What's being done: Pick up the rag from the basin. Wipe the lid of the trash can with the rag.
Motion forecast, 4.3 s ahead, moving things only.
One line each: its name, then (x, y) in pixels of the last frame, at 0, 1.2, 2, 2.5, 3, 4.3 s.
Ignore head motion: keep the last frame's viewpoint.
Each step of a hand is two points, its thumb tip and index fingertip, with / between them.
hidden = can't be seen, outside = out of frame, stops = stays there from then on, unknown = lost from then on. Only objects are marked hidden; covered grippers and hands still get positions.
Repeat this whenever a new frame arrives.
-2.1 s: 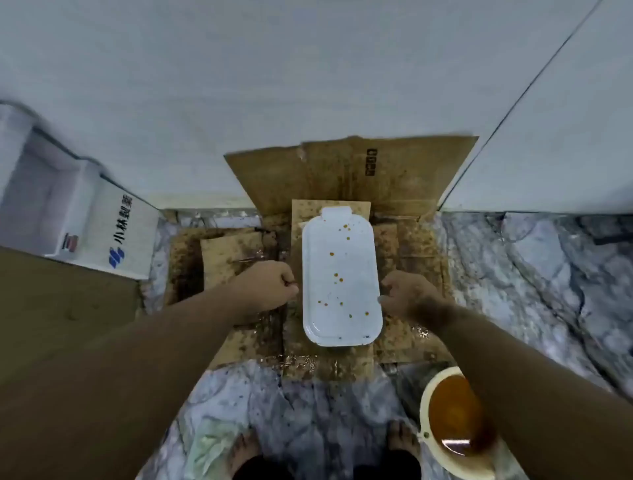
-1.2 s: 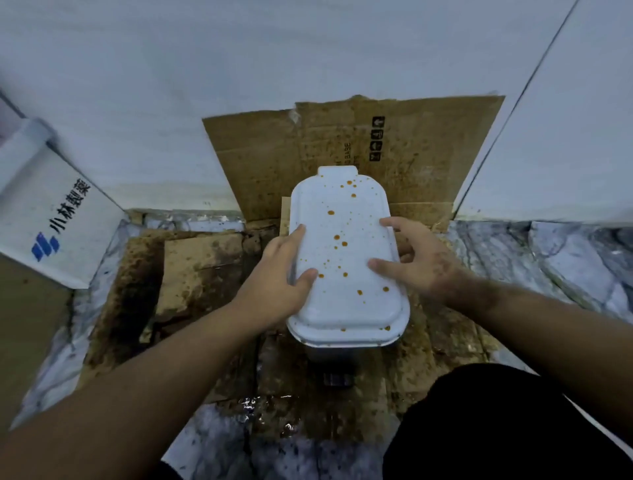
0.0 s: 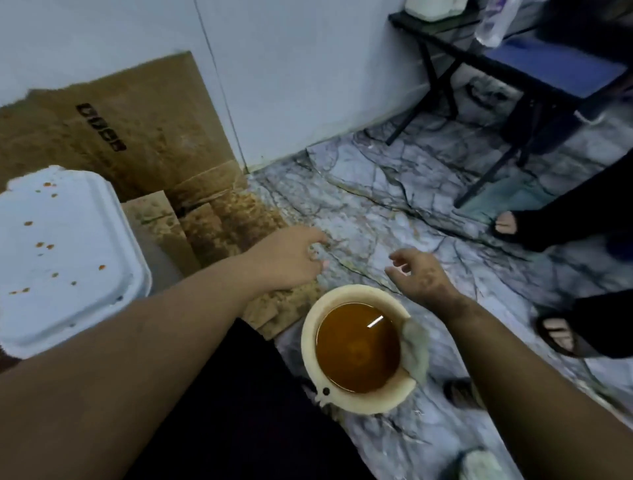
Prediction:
white pedal trash can with lid: (74, 259) (74, 259) (74, 259) (74, 259) (70, 292) (83, 276)
gray-green rag: (415, 349) (417, 253) hidden (7, 374) (60, 259) (60, 252)
left hand: (332, 258)/(328, 235) (377, 249)/(372, 199) unknown
right hand: (386, 270)/(391, 259) (417, 239)/(421, 225) unknown

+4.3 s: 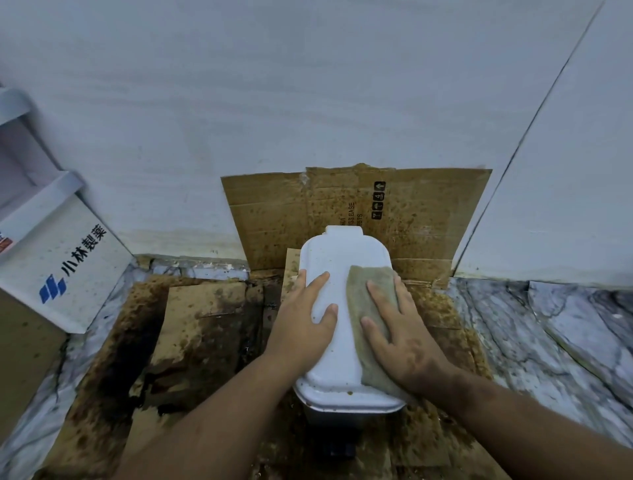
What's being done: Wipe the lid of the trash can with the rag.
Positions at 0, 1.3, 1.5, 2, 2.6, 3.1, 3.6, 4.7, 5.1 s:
gray-green rag: (374, 319) (333, 240) (350, 249) (386, 354) (361, 251) (385, 364) (379, 355) (402, 355) (404, 355)
right hand: (363, 319)/(369, 280) (324, 220)/(331, 230) (338, 231)/(345, 220) (383, 345)/(387, 306) (357, 246)/(361, 225) (371, 374)/(388, 343) (351, 387)/(375, 327) (413, 348)/(408, 320) (413, 360)/(414, 331)

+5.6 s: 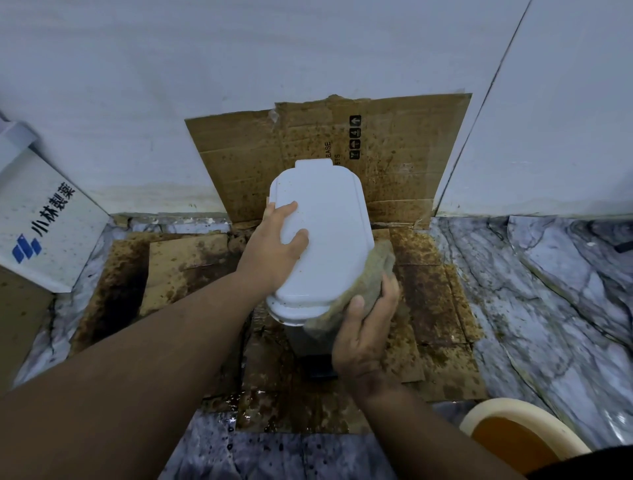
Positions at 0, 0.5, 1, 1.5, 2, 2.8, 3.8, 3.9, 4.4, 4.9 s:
gray-green rag: (360, 290) (355, 289) (369, 253) (348, 263) (311, 183) (294, 185) (303, 190) (305, 190) (309, 181) (297, 259)
left hand: (303, 227)/(293, 200) (305, 227)/(294, 201) (303, 227)/(293, 202) (304, 227)/(293, 201) (305, 228)/(295, 199) (303, 224)/(281, 204) (308, 195)/(306, 165) (314, 188)/(311, 160) (327, 176)/(316, 154) (321, 268)/(305, 222)
right hand: (360, 291)/(375, 263) (329, 296)/(371, 271) (367, 246)/(365, 224) (344, 264)/(343, 230) (300, 184)/(295, 158) (287, 177)/(298, 158) (326, 222)/(341, 194) (326, 220)/(341, 194) (326, 220)/(340, 194) (331, 224)/(342, 198)

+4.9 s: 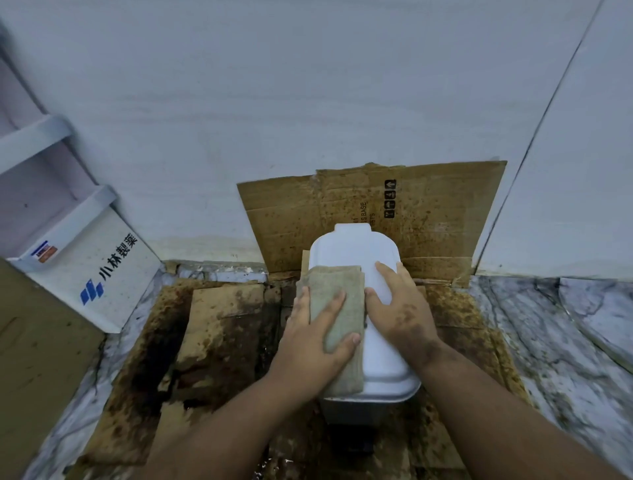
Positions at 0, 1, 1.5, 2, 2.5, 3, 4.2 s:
gray-green rag: (334, 325) (345, 251) (334, 350) (339, 256) (335, 342) (356, 363) (349, 361)
left hand: (359, 336)/(343, 287) (357, 253)/(349, 228) (364, 379)/(344, 330) (362, 257)/(333, 222) (343, 348)/(318, 296) (381, 379)/(359, 305) (374, 378)/(353, 322)

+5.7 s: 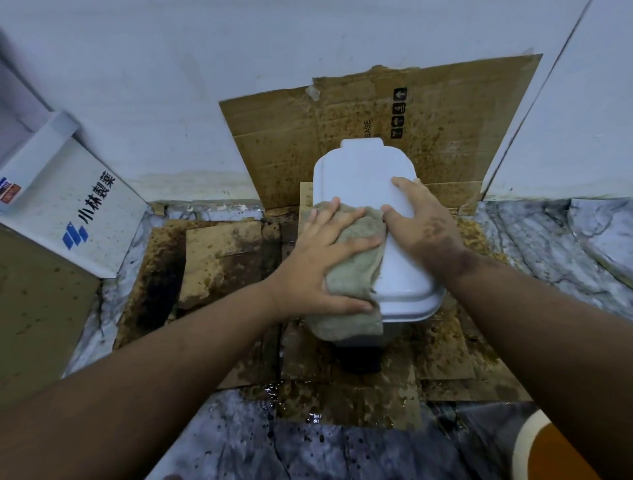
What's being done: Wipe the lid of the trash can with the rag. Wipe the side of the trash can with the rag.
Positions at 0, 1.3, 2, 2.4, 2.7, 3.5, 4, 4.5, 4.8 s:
white pedal trash can with lid: (370, 242) (373, 247) (373, 245) (373, 246) (375, 246) (376, 239) (373, 246) (354, 260) (326, 263)
gray-green rag: (348, 272) (352, 241) (353, 169) (350, 172) (334, 171) (363, 161) (408, 179) (405, 316) (347, 315)
left hand: (371, 304)/(379, 234) (378, 215)/(336, 170) (366, 195)/(327, 164) (377, 226)/(329, 186) (377, 222)/(326, 183) (378, 224)/(331, 183) (376, 225)/(331, 186) (360, 227)/(311, 194) (300, 233)/(302, 196)
right hand: (384, 205)/(395, 178) (385, 206)/(396, 177) (395, 203)/(396, 175) (391, 201)/(400, 177) (326, 164)/(321, 139) (344, 132)/(346, 145) (403, 160)/(396, 158) (418, 266)/(420, 239) (352, 278)/(361, 239)

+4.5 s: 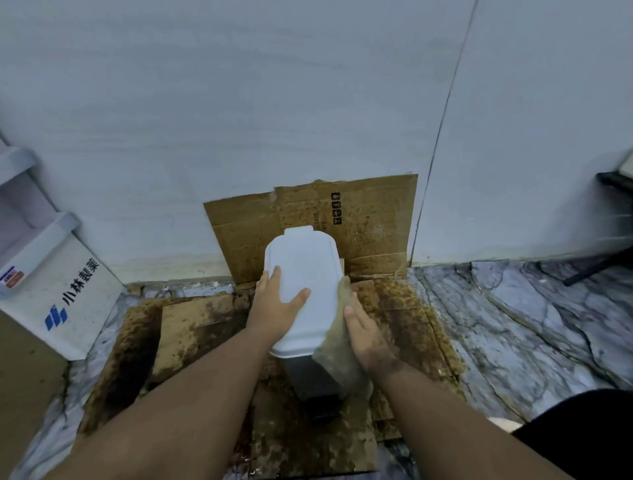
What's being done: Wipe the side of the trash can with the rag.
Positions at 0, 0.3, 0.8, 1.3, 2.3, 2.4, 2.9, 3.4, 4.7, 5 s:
white pedal trash can with lid: (307, 309) (287, 313) (269, 304) (267, 302) (263, 310) stops
gray-green rag: (341, 341) (301, 341) (264, 290) (271, 256) (269, 316) (268, 307) (262, 285) (259, 279) (295, 329) (286, 338)
left hand: (308, 284)/(275, 265) (268, 292)/(268, 267) (243, 283)/(248, 261) (246, 283)/(251, 262) (228, 289)/(220, 265) (229, 291)/(218, 267) (232, 293)/(221, 265) (237, 293)/(228, 263) (241, 289)/(230, 261) (235, 290)/(224, 264)
right hand: (347, 307)/(349, 291) (304, 318)/(309, 292) (262, 274)/(268, 256) (260, 233)/(250, 235) (246, 311)/(252, 287) (256, 305)/(258, 281) (257, 271)/(259, 253) (252, 257)/(250, 244) (293, 328)/(294, 307) (280, 331)/(284, 322)

